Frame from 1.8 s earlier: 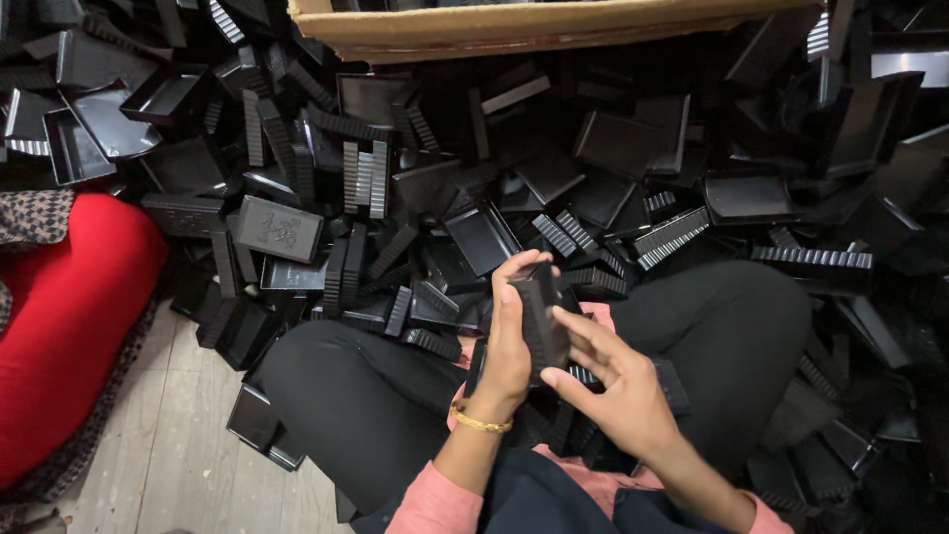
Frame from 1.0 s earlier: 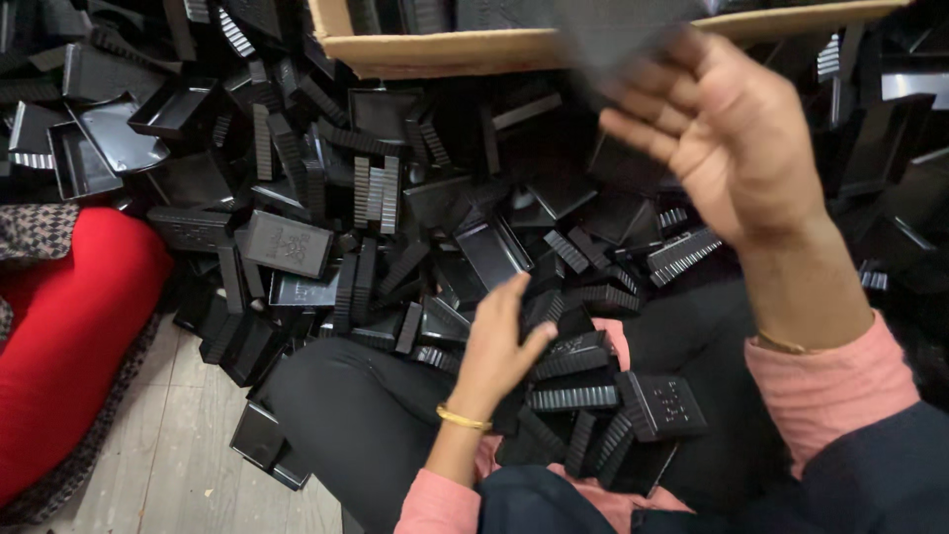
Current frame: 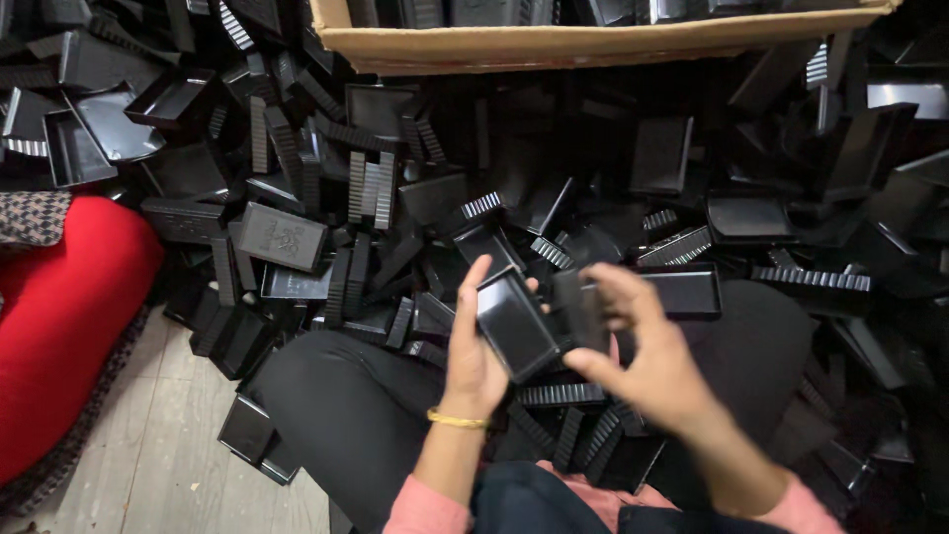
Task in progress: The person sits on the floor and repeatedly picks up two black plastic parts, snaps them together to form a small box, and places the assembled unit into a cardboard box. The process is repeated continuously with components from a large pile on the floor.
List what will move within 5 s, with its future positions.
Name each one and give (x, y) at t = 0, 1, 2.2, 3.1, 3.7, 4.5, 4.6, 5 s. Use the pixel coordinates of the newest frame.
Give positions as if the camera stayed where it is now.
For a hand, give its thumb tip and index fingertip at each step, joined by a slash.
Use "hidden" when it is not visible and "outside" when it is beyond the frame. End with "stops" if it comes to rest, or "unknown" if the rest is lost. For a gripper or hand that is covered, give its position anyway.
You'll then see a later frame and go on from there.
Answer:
black plastic tray: (516, 323) (509, 296) hidden hidden hidden hidden hidden hidden
black ribbed plastic lid: (578, 314) (515, 288) hidden hidden hidden hidden hidden hidden
black ribbed plastic box: hidden hidden (527, 305) (501, 334) hidden hidden hidden hidden
black ribbed plastic lid: (472, 214) (472, 214) (472, 214) (472, 214) (463, 220) (448, 291) (448, 293) (442, 350)
left hand: (467, 294)/(490, 259) (445, 286)/(471, 277) (474, 285)/(515, 262) (439, 288)/(478, 313) (459, 241)/(451, 213) (377, 262)/(424, 228) (378, 260)/(421, 229) (373, 303)/(434, 279)
right hand: (570, 357)/(595, 272) (531, 315)/(538, 275) (526, 359)/(551, 311) (528, 367)/(544, 336) (526, 151)/(529, 118) (538, 203)/(511, 187) (553, 243)/(514, 224) (622, 366)/(568, 318)

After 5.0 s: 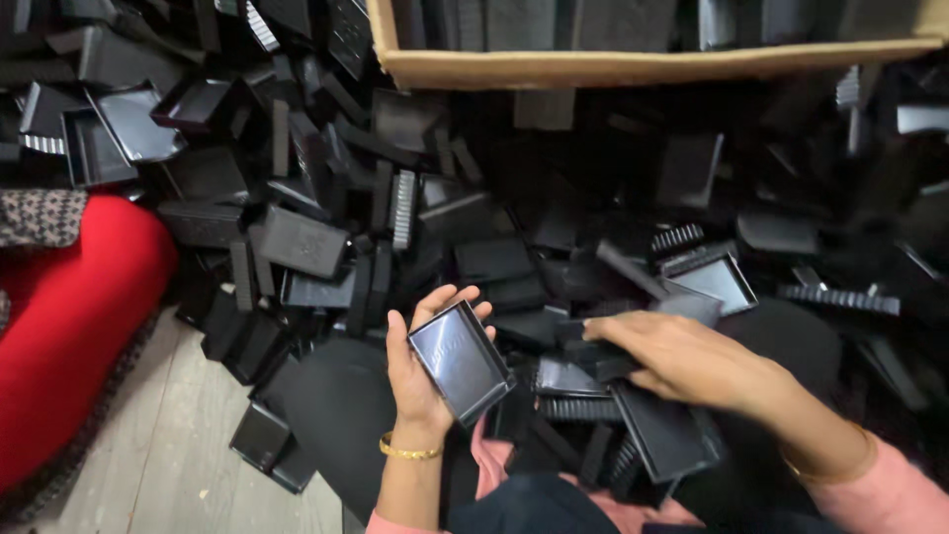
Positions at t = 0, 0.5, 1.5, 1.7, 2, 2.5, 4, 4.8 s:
black ribbed plastic lid: (461, 360) (578, 435) (596, 436) (585, 420) (609, 299) hidden hidden hidden
black plastic tray: (664, 427) (640, 413) (593, 412) (583, 395) (611, 282) hidden hidden hidden
black plastic tray: hidden hidden hidden hidden (537, 418) (504, 400) hidden hidden
black embossed plastic lid: (680, 411) (680, 411) (680, 411) (680, 411) (680, 411) (671, 385) hidden hidden
black ribbed plastic lid: hidden hidden hidden hidden (576, 363) (576, 363) (576, 363) (457, 368)
black plastic tray: hidden hidden hidden hidden hidden (563, 334) (563, 334) (543, 337)
left hand: (390, 310)/(452, 287) (528, 342)/(595, 346) (543, 363)/(532, 370) (515, 352)/(509, 362) (519, 389)/(498, 384) (497, 393)/(501, 333) (520, 362)/(493, 334) (420, 348)/(427, 320)
right hand: (639, 380)/(586, 330) (653, 400)/(669, 340) (617, 459)/(599, 403) (602, 443)/(605, 389) (647, 340)/(647, 304) (662, 428)/(662, 328) (564, 277)/(560, 253) (576, 339)/(582, 311)

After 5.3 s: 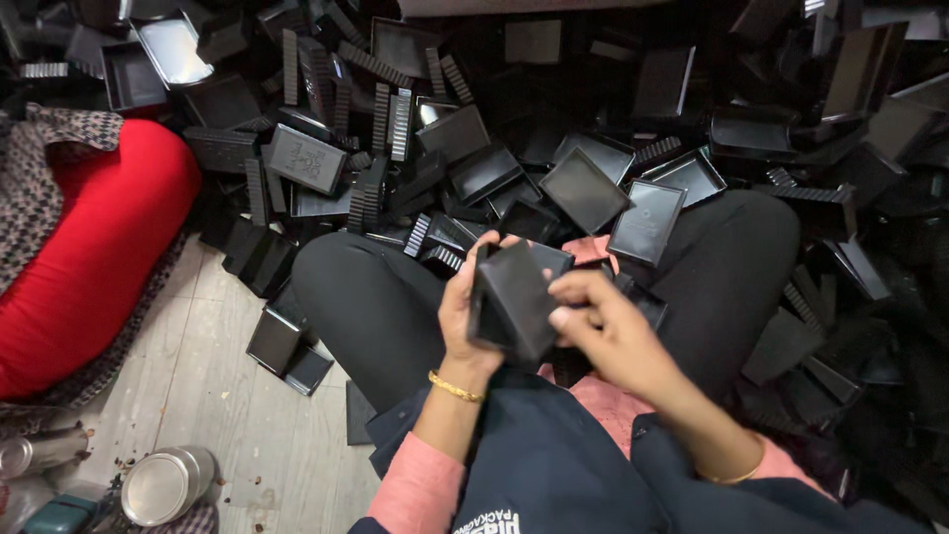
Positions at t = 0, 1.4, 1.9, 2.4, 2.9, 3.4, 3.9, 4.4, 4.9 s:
black ribbed plastic lid: (497, 301) (526, 57) hidden hidden hidden hidden hidden hidden hidden
black plastic tray: (522, 300) (531, 48) hidden hidden hidden hidden hidden hidden hidden
black ribbed plastic lid: hidden (535, 272) (540, 276) (517, 280) (540, 302) (551, 74) hidden hidden hidden
black plastic tray: (584, 191) (584, 191) (600, 206) (562, 263) (543, 295) (554, 69) hidden hidden hidden
black ribbed plastic lid: hidden hidden hidden hidden hidden hidden (483, 273) (541, 277) (554, 314)
black plastic tray: (647, 223) (647, 223) (647, 223) (647, 223) (647, 223) (647, 223) (632, 271) (598, 260) (564, 311)
left hand: (468, 266)/(494, 242) (492, 258)/(507, 249) (520, 277)/(520, 248) (471, 238)/(518, 215) (503, 245)/(501, 263) (496, 238)/(494, 223) (475, 245)/(484, 223) (491, 228)/(535, 209) (524, 242)/(555, 260)
right hand: (559, 318)/(558, 285) (608, 93)/(600, 86) (629, 213)/(631, 189) (559, 301)/(582, 250) (549, 324)/(541, 296) (609, 99)/(604, 95) (667, 274)/(610, 245) (602, 296)/(623, 223) (568, 324)/(550, 296)

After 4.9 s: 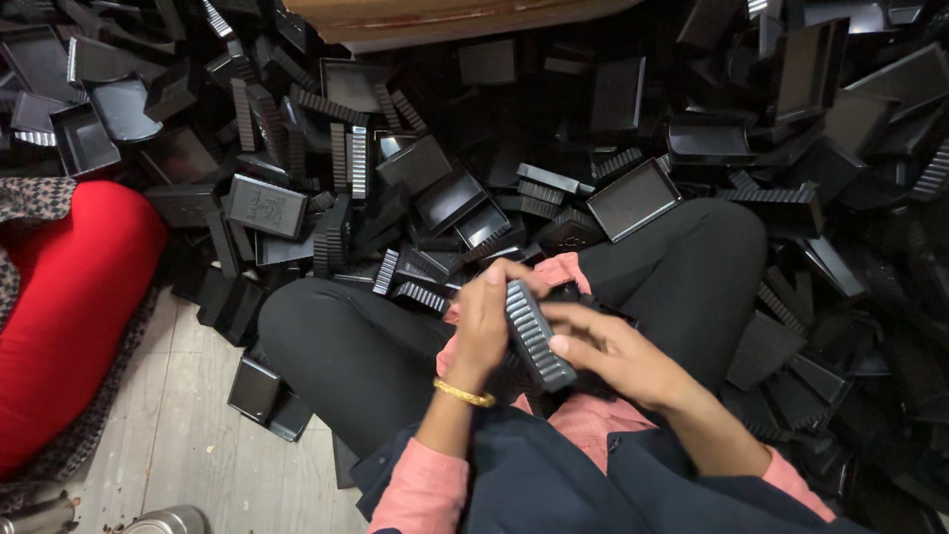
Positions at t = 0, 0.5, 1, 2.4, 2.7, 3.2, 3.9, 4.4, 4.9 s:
black ribbed plastic lid: (534, 335) (502, 313) hidden hidden hidden hidden hidden hidden hidden
black plastic tray: (543, 332) (504, 304) hidden hidden hidden hidden hidden hidden hidden
black ribbed plastic lid: hidden hidden (565, 328) (524, 316) (524, 319) (528, 314) (525, 282) hidden hidden
black plastic tray: (633, 200) (633, 200) (633, 200) (631, 279) (600, 275) (531, 302) (508, 260) hidden hidden
black ribbed plastic box: hidden hidden hidden hidden hidden hidden hidden (412, 307) (439, 309)
left hand: (496, 267)/(530, 280) (437, 277)/(474, 286) (539, 313)/(530, 274) (470, 277)/(510, 268) (465, 282)/(504, 269) (481, 278)/(523, 263) (481, 253)/(472, 250) (407, 303)/(392, 268) (394, 294)/(419, 263)
right hand: (549, 345)/(530, 316) (527, 334)/(530, 289) (547, 173)/(554, 133) (625, 331)/(638, 282) (601, 334)/(617, 279) (548, 370)/(553, 315) (564, 274)/(563, 246) (523, 174)/(548, 163) (525, 168)/(559, 136)

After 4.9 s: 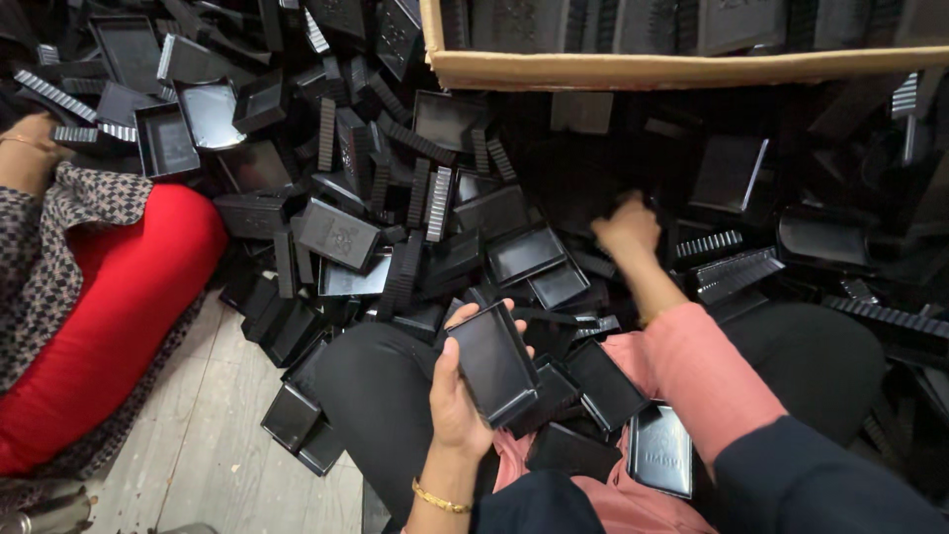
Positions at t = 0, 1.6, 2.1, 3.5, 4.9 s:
black ribbed plastic box: (492, 363) (628, 95) hidden hidden hidden
black ribbed plastic lid: hidden hidden (460, 329) (514, 388) hidden
black plastic tray: hidden hidden (545, 250) (518, 378) hidden
left hand: (449, 341)/(476, 309) (485, 284)/(484, 279) (412, 323)/(401, 289) (449, 341)/(477, 357) (479, 307)/(521, 295)
right hand: (588, 214)/(628, 186) (722, 145)/(677, 132) (568, 278)/(573, 259) (531, 414)/(534, 370) (536, 401)/(538, 339)

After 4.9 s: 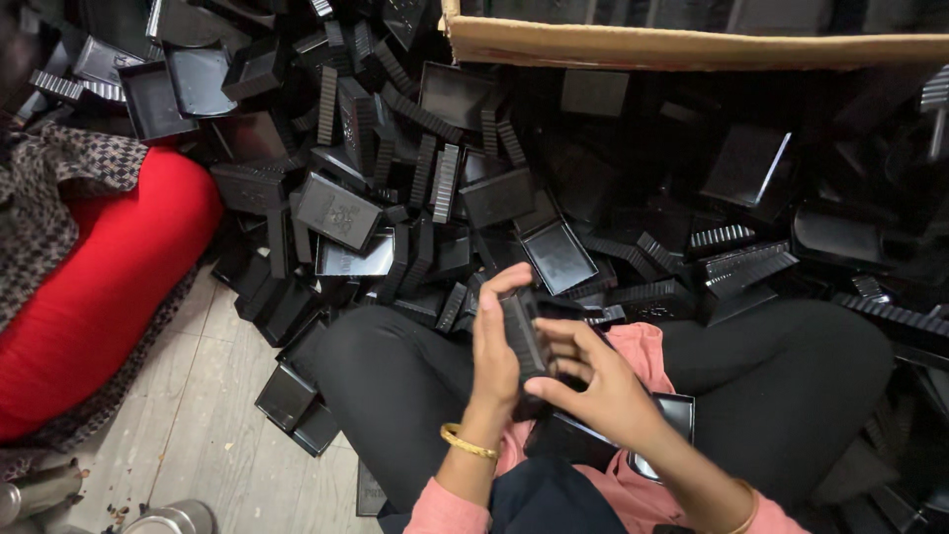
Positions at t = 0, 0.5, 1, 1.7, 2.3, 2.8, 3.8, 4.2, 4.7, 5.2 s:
black ribbed plastic box: (525, 338) (501, 352) hidden hidden hidden hidden hidden hidden hidden hidden
black ribbed plastic lid: hidden hidden hidden (486, 359) (552, 374) (550, 387) (566, 387) (571, 389) (580, 417) (653, 231)
black plastic tray: hidden hidden hidden (641, 356) (562, 369) (610, 371) (603, 359) (587, 383) (590, 409) (659, 222)
left hand: (482, 291)/(524, 280) (419, 312)/(466, 320) (448, 308)/(431, 288) (436, 322)/(471, 289) (517, 326)/(545, 316) (537, 346)/(541, 319) (525, 338)/(570, 314) (536, 329)/(572, 301) (552, 338)/(563, 347) (558, 261)/(563, 259)
right hand: (536, 387)/(539, 325) (527, 377)/(537, 338) (604, 188)/(576, 177) (659, 381)/(666, 366) (608, 385)/(598, 354) (631, 392)/(628, 352) (589, 396)/(630, 330) (591, 416)/(605, 350) (603, 414)/(571, 388) (719, 259)/(726, 223)

